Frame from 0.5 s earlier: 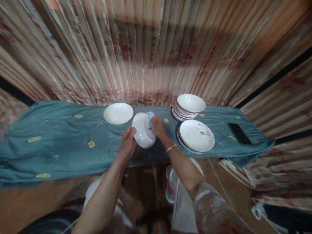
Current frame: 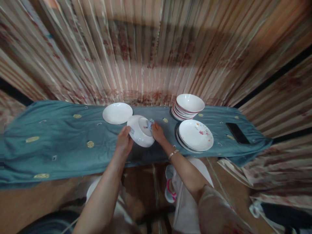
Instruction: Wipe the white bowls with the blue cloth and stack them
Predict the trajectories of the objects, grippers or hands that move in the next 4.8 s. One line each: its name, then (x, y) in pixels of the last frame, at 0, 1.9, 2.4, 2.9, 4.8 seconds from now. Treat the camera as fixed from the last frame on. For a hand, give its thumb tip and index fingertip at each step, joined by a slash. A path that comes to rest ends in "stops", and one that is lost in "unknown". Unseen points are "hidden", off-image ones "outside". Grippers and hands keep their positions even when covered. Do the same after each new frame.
white dish with floral pattern: (141, 131) (152, 119) (186, 130) (196, 134) (197, 135)
blue cloth: (151, 124) (170, 125) (211, 144) (224, 145) (166, 144)
left hand: (132, 125)/(131, 127) (135, 122)/(131, 118) (169, 133)/(167, 126) (179, 136)/(179, 130) (149, 130)/(148, 126)
right hand: (152, 124)/(149, 124) (168, 122)/(167, 125) (204, 135)/(204, 141) (213, 139)/(219, 146) (162, 137)/(168, 146)

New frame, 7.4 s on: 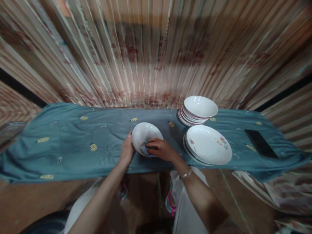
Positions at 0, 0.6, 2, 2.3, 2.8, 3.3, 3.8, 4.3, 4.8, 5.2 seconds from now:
blue cloth: (146, 147) (137, 143) (153, 130) (154, 134) (156, 142) (151, 152) (144, 149) (142, 140) (149, 134) (154, 137)
right hand: (148, 151)/(144, 148) (137, 147)/(133, 138) (154, 137)/(152, 132) (156, 138)/(155, 137) (160, 144)/(158, 143) (154, 154)/(153, 153) (145, 154)/(141, 151) (144, 146)/(138, 139) (148, 140)/(144, 134) (154, 143)/(151, 139)

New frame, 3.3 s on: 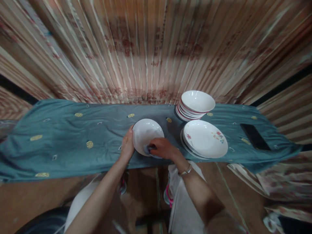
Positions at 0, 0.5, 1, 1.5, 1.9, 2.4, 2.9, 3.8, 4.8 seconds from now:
blue cloth: (148, 148) (141, 145) (139, 136) (146, 130) (151, 133) (150, 145) (142, 146) (138, 124) (154, 126)
right hand: (151, 150)/(150, 149) (142, 150)/(138, 147) (141, 142)/(135, 135) (145, 136)/(141, 130) (151, 139)/(148, 135) (151, 148)/(150, 145) (142, 151)/(139, 149) (138, 135)/(134, 124) (155, 128)/(155, 122)

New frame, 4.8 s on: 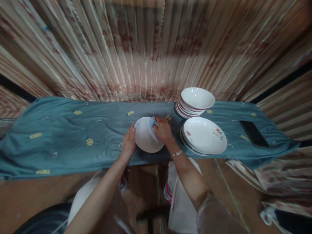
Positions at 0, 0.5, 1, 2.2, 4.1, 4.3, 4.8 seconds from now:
blue cloth: (154, 124) (161, 130) (159, 141) (136, 140) (150, 144) (152, 141) (163, 121)
left hand: (133, 127)/(136, 123) (132, 127)/(136, 123) (133, 126)/(138, 122) (128, 126)/(139, 123) (134, 131)/(132, 124) (144, 141)/(144, 134) (145, 134)/(143, 136)
right hand: (155, 125)/(155, 119) (161, 133)/(163, 131) (159, 142)/(161, 145) (136, 143)/(136, 143) (153, 148)/(152, 150) (157, 146)/(155, 148) (165, 123)/(163, 125)

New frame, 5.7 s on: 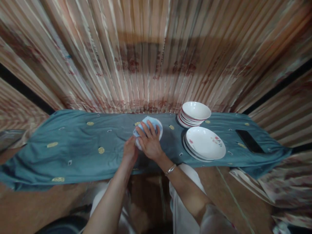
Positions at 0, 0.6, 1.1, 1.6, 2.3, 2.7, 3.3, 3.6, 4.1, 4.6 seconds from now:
plain white shallow bowl: (149, 133) (148, 133) (148, 133) (145, 133) (142, 135) (142, 135) (142, 134) (142, 133) (143, 132) (145, 131)
blue cloth: (148, 125) (153, 124) (160, 125) (158, 126) (154, 131) (153, 136) (150, 142) (148, 141) (143, 137) (140, 131)
left hand: (137, 134)/(139, 135) (136, 131)/(139, 132) (134, 131)/(137, 131) (132, 131)/(135, 131) (131, 135)/(131, 132) (130, 136)/(132, 130) (131, 134)/(131, 129) (131, 133)/(132, 127) (134, 134)/(134, 129) (137, 133)/(136, 129)
right hand: (139, 138)/(136, 128) (154, 128)/(153, 118) (161, 128)/(161, 121) (159, 129)/(159, 123) (153, 134)/(155, 129) (149, 141)/(154, 133) (143, 152)/(149, 138) (141, 155)/(142, 140) (141, 149)/(136, 139) (139, 140)/(138, 129)

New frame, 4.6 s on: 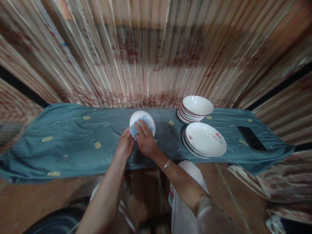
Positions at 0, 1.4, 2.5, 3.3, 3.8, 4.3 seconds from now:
blue cloth: (137, 127) (149, 127) (140, 127) (144, 111) (156, 116) (157, 124)
left hand: (134, 128)/(134, 125) (134, 128)/(133, 127) (138, 129)/(138, 126) (142, 130)/(142, 129) (141, 129)/(142, 128) (137, 128)/(138, 126)
right hand: (136, 135)/(135, 124) (147, 132)/(148, 124) (139, 137)/(134, 126) (147, 112)/(142, 109) (157, 111)/(152, 114) (157, 117)/(154, 123)

